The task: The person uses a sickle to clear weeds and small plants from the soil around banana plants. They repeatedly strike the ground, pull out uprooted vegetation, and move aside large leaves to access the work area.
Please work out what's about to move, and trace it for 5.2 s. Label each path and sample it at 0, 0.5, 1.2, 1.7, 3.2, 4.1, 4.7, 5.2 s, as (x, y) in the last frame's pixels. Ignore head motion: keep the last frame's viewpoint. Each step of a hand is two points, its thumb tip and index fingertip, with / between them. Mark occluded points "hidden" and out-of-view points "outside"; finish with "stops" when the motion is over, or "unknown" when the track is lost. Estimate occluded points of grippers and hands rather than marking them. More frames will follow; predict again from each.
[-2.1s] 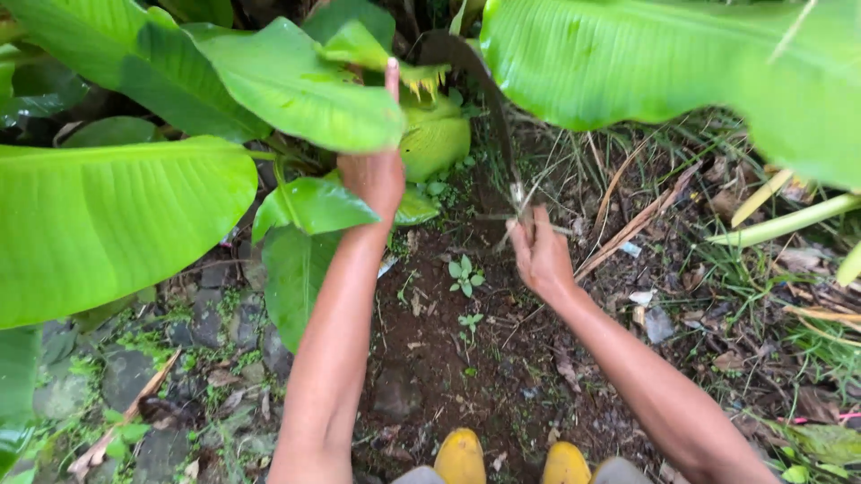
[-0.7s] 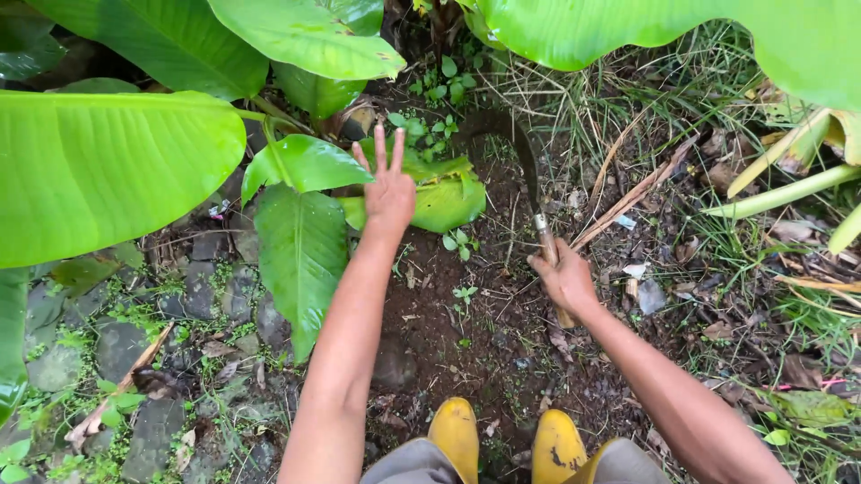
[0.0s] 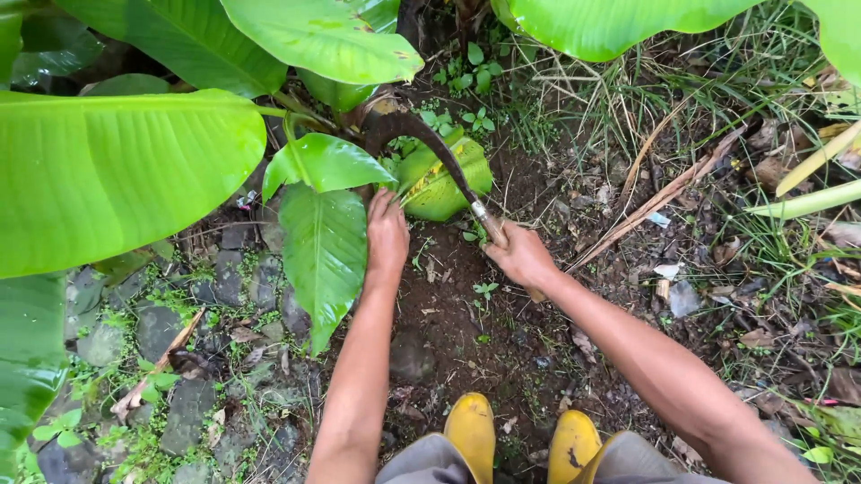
sickle with wooden handle: (465, 188) (468, 217) (461, 208) (430, 199) (602, 267) (609, 261) stops
folded green banana leaves: (437, 179) (442, 185) (358, 209) (374, 212) (498, 248) (536, 263) (620, 316) (741, 383)
left hand: (399, 215)/(401, 205) (397, 213)/(400, 200) (332, 233)/(320, 219) (356, 241)/(349, 232) (456, 262)/(462, 250) (512, 288)/(508, 279) (585, 356)/(590, 334) (629, 395)/(660, 383)
right hand: (488, 255)/(491, 242) (501, 281)/(510, 269) (498, 272)/(512, 264) (480, 255)/(480, 237) (574, 313)/(579, 312) (555, 312)/(568, 297) (590, 329)/(604, 315) (698, 393)/(724, 370)

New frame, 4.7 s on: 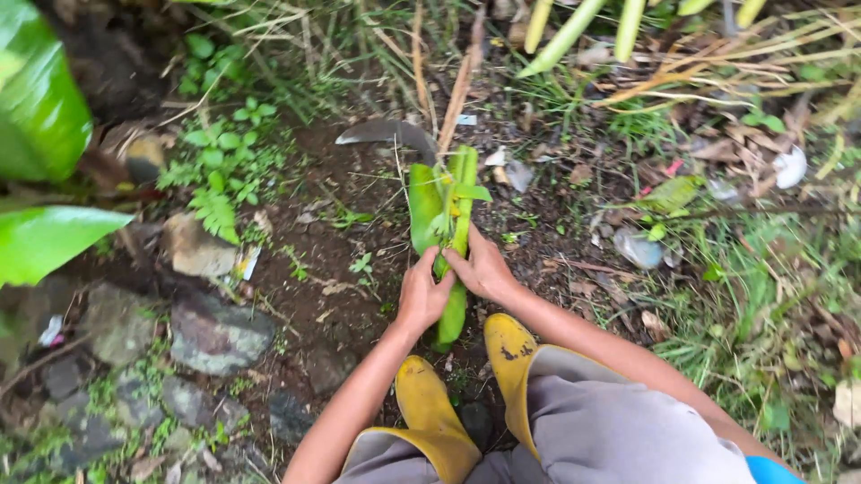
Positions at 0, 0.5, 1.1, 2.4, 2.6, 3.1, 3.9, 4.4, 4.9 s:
folded green banana leaves: (444, 229) (565, 227) (813, 311) (671, 302) (671, 302) (671, 302) (671, 302) hidden hidden
left hand: (455, 275)/(451, 254) (496, 287)/(513, 261) (583, 297)/(600, 284) (419, 273)/(422, 278) (391, 289)/(393, 294) (348, 291)/(339, 282) (321, 327)/(315, 318) (330, 331)/(321, 326) (316, 320)/(310, 320)
right hand: (443, 251)/(450, 232) (550, 249)/(558, 219) (747, 335)/(767, 321) (478, 245)/(477, 235) (433, 251)/(433, 240) (332, 223)/(347, 198) (377, 266)/(371, 254) (295, 200)/(291, 201) (236, 234)/(226, 240)

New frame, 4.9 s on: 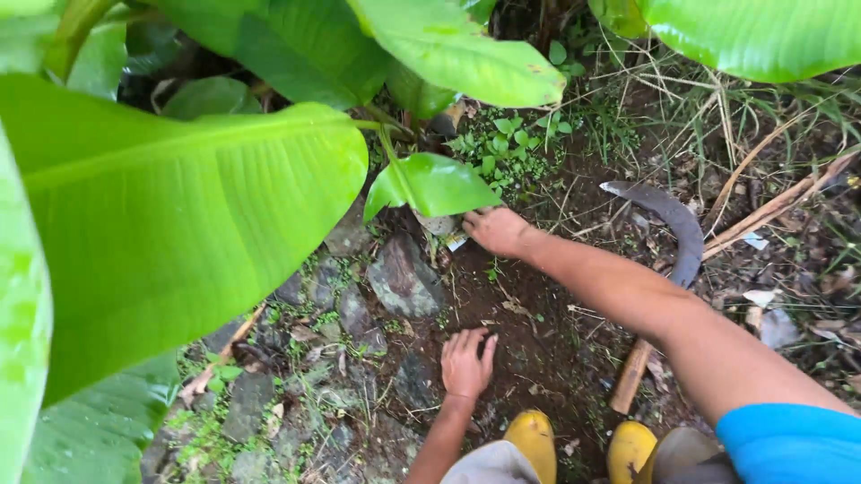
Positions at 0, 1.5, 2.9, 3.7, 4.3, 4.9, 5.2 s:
tan rock: (435, 222) (445, 192) (447, 194) (450, 195) (450, 197) stops
left hand: (494, 338)/(487, 333) (474, 238)/(469, 224) (442, 216)/(437, 210) (436, 217)/(432, 214) (439, 221)/(435, 221) stops
right hand: (488, 231)/(474, 228) (505, 210)/(504, 202) (493, 264)/(476, 255) (460, 269)/(435, 259) (443, 264)/(438, 258) (439, 267)/(438, 265) (450, 265)/(450, 264)

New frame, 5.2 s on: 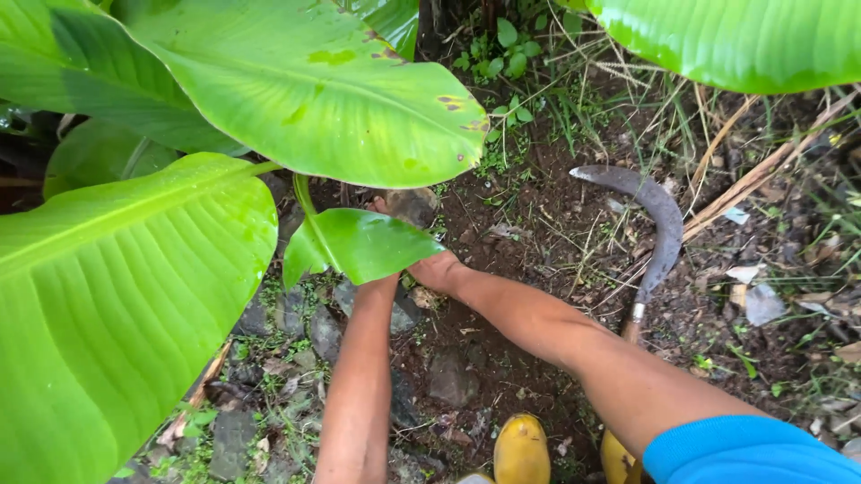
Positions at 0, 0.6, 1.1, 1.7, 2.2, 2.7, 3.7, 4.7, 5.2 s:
tan rock: (409, 207) (405, 203) (407, 204) (407, 200) (408, 203) (408, 231) (413, 216) (440, 424) (426, 479)
clump of weeds with fern frond: hidden (437, 232) (447, 246) (460, 217) (506, 270) (708, 470) stops
left hand: (398, 233)/(396, 235) (403, 230)/(402, 235) (399, 230)/(399, 237) (397, 230)/(398, 240) (399, 230)/(401, 242) (395, 243)/(390, 224) (417, 221)/(379, 204) (429, 425)/(404, 382) (437, 430)/(436, 410)
right hand: (418, 271)/(419, 269) (430, 268)/(423, 261) (445, 282)/(432, 271) (487, 226)/(481, 215) (532, 275)/(530, 273) (638, 370)/(659, 380) (603, 349)/(601, 330) (598, 355)/(595, 340) (611, 352)/(615, 345)

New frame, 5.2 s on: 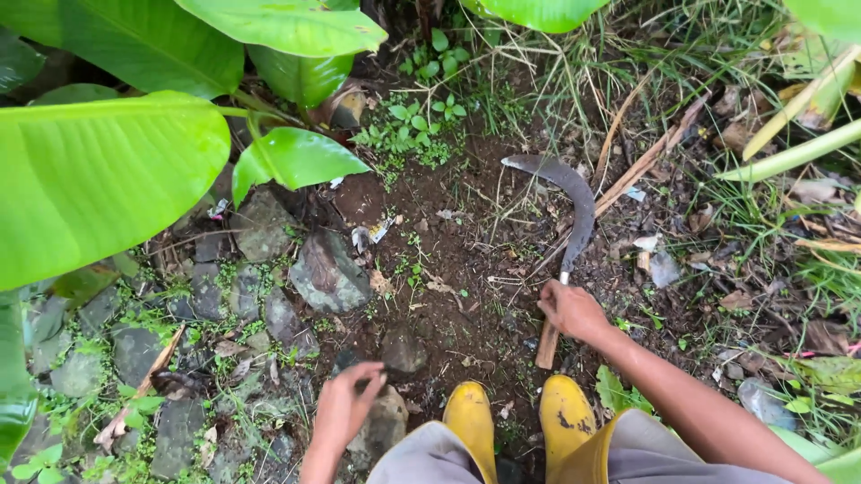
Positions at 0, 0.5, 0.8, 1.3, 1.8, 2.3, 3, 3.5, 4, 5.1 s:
sickle with wooden handle: (572, 253) (572, 253) (576, 249) (529, 226) (539, 207) (533, 218) (540, 207) (520, 144) (513, 142) (531, 162)
left hand: (382, 380)/(382, 364) (432, 228)/(432, 223) (407, 288)/(389, 270) (411, 313)/(385, 289) (411, 313)/(385, 290) (405, 302)/(382, 282) (409, 307)/(383, 285) (408, 305)/(385, 283) (410, 326)/(389, 308) (448, 117)/(448, 129)
right hand: (539, 306)/(544, 302) (536, 322)/(560, 322) (548, 311)/(555, 313) (521, 297)/(525, 291) (523, 279)/(528, 274) (529, 283)/(531, 277) (553, 270)/(552, 262) (552, 178)/(558, 165) (547, 164)/(553, 145) (574, 192)/(590, 172)

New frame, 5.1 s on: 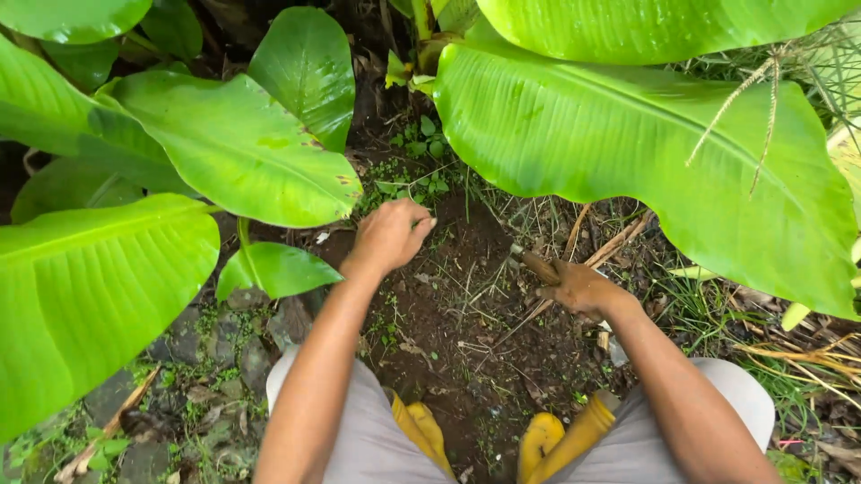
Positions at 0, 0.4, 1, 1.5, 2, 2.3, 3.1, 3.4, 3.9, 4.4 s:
sickle with wooden handle: (506, 245) (494, 265) (487, 283) (466, 296) (476, 288) (476, 285) (465, 291) (468, 283) (470, 276) (474, 254)
right hand: (535, 295)/(553, 272) (507, 333)/(522, 319) (463, 348)/(469, 350) (455, 358)/(461, 357) (457, 352)/(461, 346) (461, 352)/(464, 348) (456, 352)/(459, 350) (462, 344)/(465, 343) (459, 336)/(461, 338) (454, 319)/(456, 319)

